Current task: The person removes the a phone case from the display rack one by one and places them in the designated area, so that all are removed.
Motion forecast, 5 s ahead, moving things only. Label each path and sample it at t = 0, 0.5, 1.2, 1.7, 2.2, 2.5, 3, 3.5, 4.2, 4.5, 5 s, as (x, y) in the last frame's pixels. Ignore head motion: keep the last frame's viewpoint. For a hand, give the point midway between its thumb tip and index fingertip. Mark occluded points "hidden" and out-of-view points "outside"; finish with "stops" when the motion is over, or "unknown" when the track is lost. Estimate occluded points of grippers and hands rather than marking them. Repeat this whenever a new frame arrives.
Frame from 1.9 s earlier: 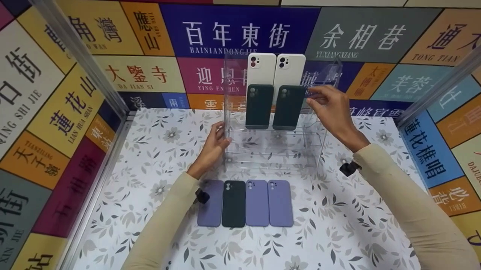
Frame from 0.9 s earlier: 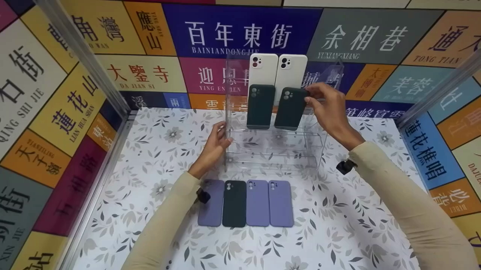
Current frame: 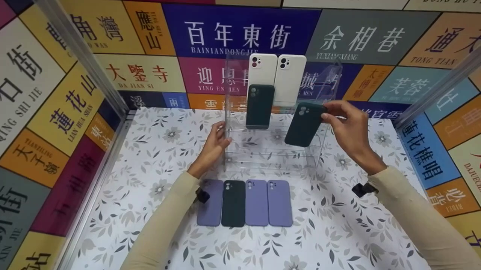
dark green phone case: (304, 124) (304, 151) (308, 179) (308, 200) (303, 205) stops
right hand: (327, 107) (326, 134) (328, 163) (322, 176) (315, 181) (314, 180) (326, 155) (326, 125) (300, 103) (292, 98) (281, 92)

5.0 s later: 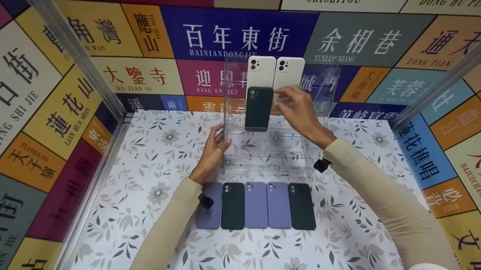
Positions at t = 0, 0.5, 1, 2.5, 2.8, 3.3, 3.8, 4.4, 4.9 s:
dark green phone case: (259, 109) (259, 109) (262, 109) (300, 137) (305, 145) (316, 163) (323, 179) (330, 194) (330, 204)
right hand: (280, 94) (273, 91) (279, 92) (320, 119) (327, 129) (337, 146) (343, 159) (346, 171) (345, 179)

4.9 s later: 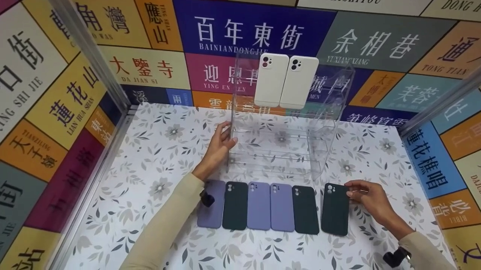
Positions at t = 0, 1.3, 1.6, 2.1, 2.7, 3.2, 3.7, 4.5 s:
right hand: (351, 185) (338, 187) (338, 187) (351, 169) (370, 137) (368, 114) (351, 91) (322, 67)

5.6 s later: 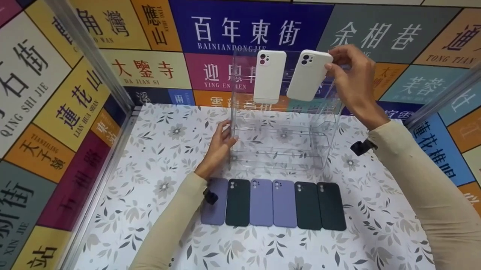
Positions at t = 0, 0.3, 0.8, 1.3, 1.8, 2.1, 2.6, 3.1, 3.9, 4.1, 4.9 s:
white phone case: (309, 76) (315, 86) (319, 110) (323, 133) (336, 151) (348, 162) (361, 185) (361, 204) (355, 208) stops
right hand: (332, 55) (338, 66) (341, 92) (345, 117) (358, 132) (370, 143) (380, 163) (376, 179) (364, 185) (364, 185) (368, 165)

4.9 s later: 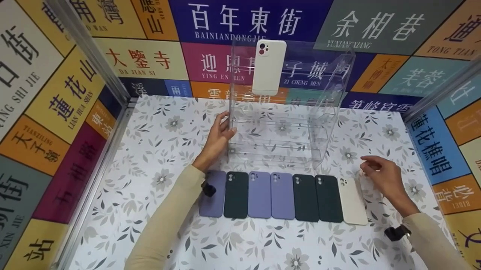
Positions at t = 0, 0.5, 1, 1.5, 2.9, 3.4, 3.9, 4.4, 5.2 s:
white phone case: (269, 67) (269, 67) (269, 67) (269, 67) (269, 67) (269, 67) (269, 67) (270, 70) (299, 92)
right hand: (366, 158) (370, 133) (368, 107) (347, 91) (305, 67) (295, 55) (288, 44) (289, 48) (320, 73)

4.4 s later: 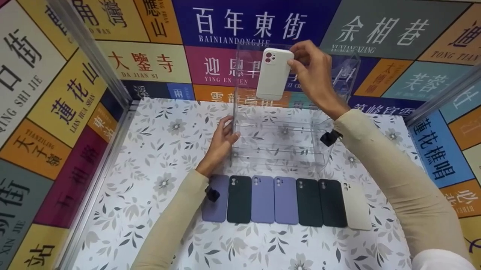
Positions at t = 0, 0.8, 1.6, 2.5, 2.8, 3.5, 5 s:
white phone case: (274, 74) (303, 97) (322, 136) (346, 160) (354, 165) (371, 188) (379, 206)
right hand: (294, 53) (325, 78) (343, 121) (366, 140) (372, 144) (383, 163) (387, 182)

